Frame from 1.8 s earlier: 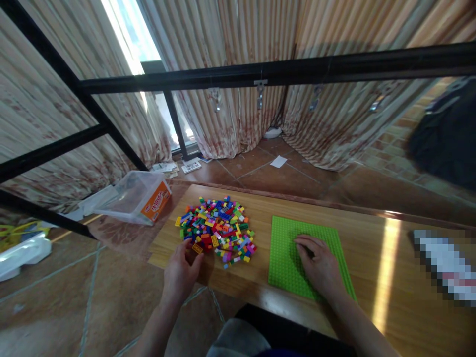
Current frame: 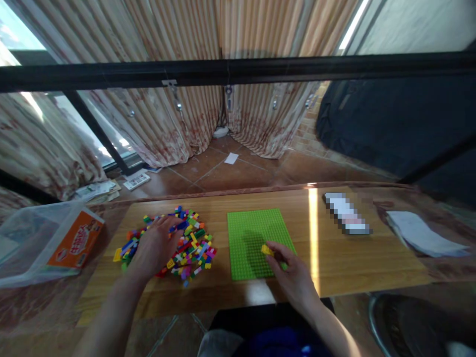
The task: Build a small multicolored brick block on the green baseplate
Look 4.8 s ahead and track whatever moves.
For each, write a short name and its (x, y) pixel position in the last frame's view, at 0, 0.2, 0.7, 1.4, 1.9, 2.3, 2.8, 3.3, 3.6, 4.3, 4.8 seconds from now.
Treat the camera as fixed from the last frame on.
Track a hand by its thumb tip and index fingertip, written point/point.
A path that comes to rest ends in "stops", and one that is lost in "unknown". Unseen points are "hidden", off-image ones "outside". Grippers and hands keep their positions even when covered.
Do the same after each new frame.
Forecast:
yellow rectangular brick: (266, 250) (265, 247) (253, 251) stops
dark blue rectangular brick: hidden (232, 249) (245, 256) stops
left hand: (182, 230)/(185, 224) (229, 253)/(233, 249) (229, 251)/(233, 240) (173, 228)/(173, 225) (176, 224)/(175, 225) (187, 228)/(189, 229) (240, 262)/(236, 257) (203, 224)/(204, 225) (203, 226)/(206, 226) (208, 232)/(216, 225) (193, 227)/(200, 223)
right hand: (267, 255)/(265, 245) (266, 251)/(261, 243) (256, 259)/(251, 246) stops

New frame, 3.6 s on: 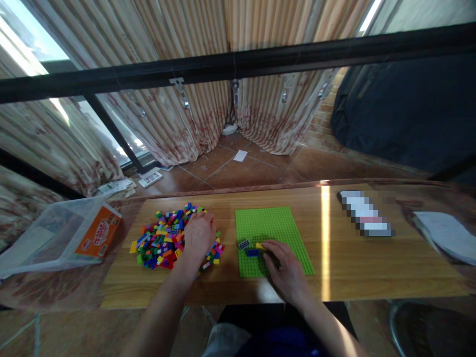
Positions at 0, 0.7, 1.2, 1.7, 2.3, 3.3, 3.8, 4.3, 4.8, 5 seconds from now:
narrow white brick: hidden hidden hidden (232, 229) hidden (241, 242) (230, 237) stops
narrow white brick: hidden hidden hidden (228, 229) hidden (235, 254) (224, 240) stops
left hand: (211, 222)/(214, 222) (216, 228)/(224, 221) (202, 222)/(209, 219) (229, 227)/(232, 227) (259, 256)/(259, 251) (224, 251)/(228, 241) (223, 255)/(225, 238) (194, 284)/(183, 265) (187, 276)/(186, 256) (186, 270)/(190, 258)
right hand: (267, 254)/(260, 246) (266, 254)/(260, 247) (266, 254)/(260, 247) (270, 250)/(265, 241) (254, 248)/(249, 247) (236, 246)/(235, 240) (231, 237)/(228, 231) (224, 265)/(219, 268) (215, 267)/(208, 266) (215, 268)/(208, 267)

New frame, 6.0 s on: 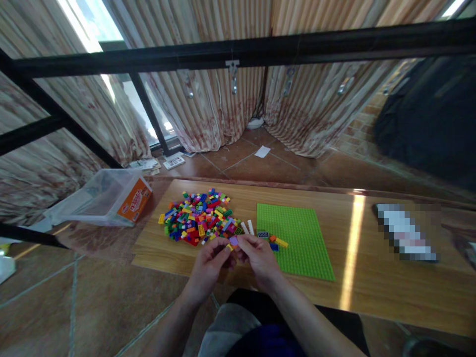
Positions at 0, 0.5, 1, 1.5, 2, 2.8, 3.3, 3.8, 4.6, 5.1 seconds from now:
yellow rectangular brick: (282, 243) (282, 243) (282, 243) (282, 241) (286, 241) (293, 240) (292, 234) (293, 231) stops
gray rectangular brick: (263, 235) (263, 235) (263, 235) (263, 235) (263, 235) (264, 235) (264, 236) (263, 235) (251, 207) (271, 216)
small purple square brick: (234, 241) (229, 238) (216, 224) (241, 235) (265, 240) hidden hidden hidden (242, 252) hidden
small magenta brick: (236, 246) (233, 235) (230, 227) hidden hidden hidden hidden hidden hidden hidden
left hand: (235, 247)/(234, 248) (231, 236)/(230, 239) (220, 223)/(218, 225) (245, 238)/(243, 236) (263, 245)/(264, 241) (265, 242)/(266, 229) (264, 243)/(266, 231) (262, 238)/(265, 235) (254, 207)/(253, 202) (273, 219)/(277, 212)
right hand: (237, 237)/(233, 246) (236, 234)/(229, 239) (234, 231)/(228, 229) (285, 243)/(280, 235) (290, 241)/(282, 239) (296, 243)/(290, 237) (300, 237)/(287, 223) (296, 234)/(292, 230) stops

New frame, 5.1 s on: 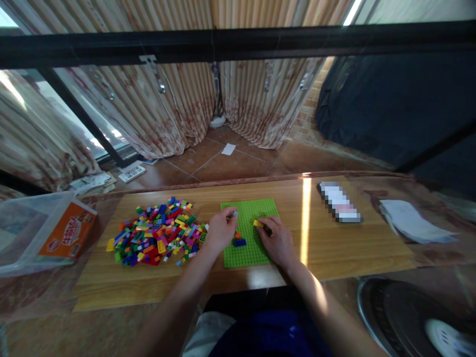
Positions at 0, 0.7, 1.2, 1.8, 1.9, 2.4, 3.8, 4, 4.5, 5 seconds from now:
left hand: (236, 217)/(239, 210) (233, 213)/(236, 214) (232, 225)/(240, 217) (232, 222)/(236, 214) (233, 223)/(237, 215) (235, 222)/(238, 216) (236, 218)/(239, 217) (234, 218)/(237, 213) (231, 218)/(231, 225) unknown
right hand: (259, 226)/(256, 223) (259, 226)/(256, 223) (259, 227)/(256, 222) (259, 226)/(256, 222) (259, 226)/(256, 223) (259, 226)/(256, 222) (259, 226)/(256, 222) (259, 227)/(256, 222) (243, 214)/(240, 220) (239, 215)/(239, 217)

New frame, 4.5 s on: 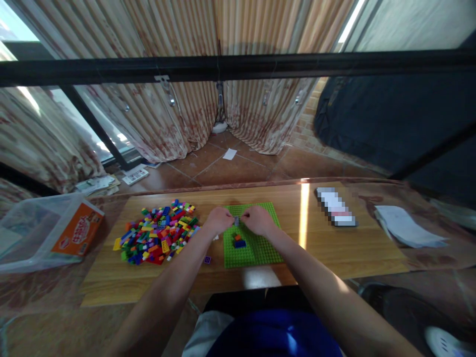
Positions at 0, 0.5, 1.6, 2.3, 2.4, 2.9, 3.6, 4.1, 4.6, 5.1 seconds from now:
yellow rectangular brick: hidden hidden (258, 228) (258, 228) (258, 228) (258, 228) (258, 229) (258, 228) (253, 219) (244, 218)

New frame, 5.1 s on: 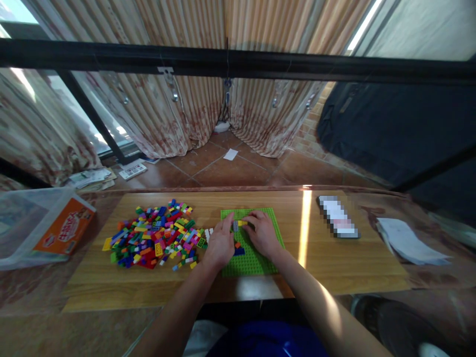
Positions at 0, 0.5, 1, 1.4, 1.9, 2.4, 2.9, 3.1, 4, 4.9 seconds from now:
small orange brick: (237, 245) (237, 245) (237, 245) (237, 245) (237, 245) (240, 244) hidden hidden (250, 223) (249, 222)
left hand: (230, 235)/(234, 214) (229, 237)/(240, 221) (231, 237)/(243, 224) (232, 235)/(242, 225) (230, 237)/(243, 223) stops
right hand: (244, 226)/(241, 222) (244, 225)/(240, 222) (243, 224)/(240, 222) (243, 225)/(240, 222) (243, 224)/(240, 221) (244, 241)/(240, 236) (251, 230)/(247, 230) (254, 222)/(251, 224) (251, 224)/(247, 224) (250, 223)/(246, 226)

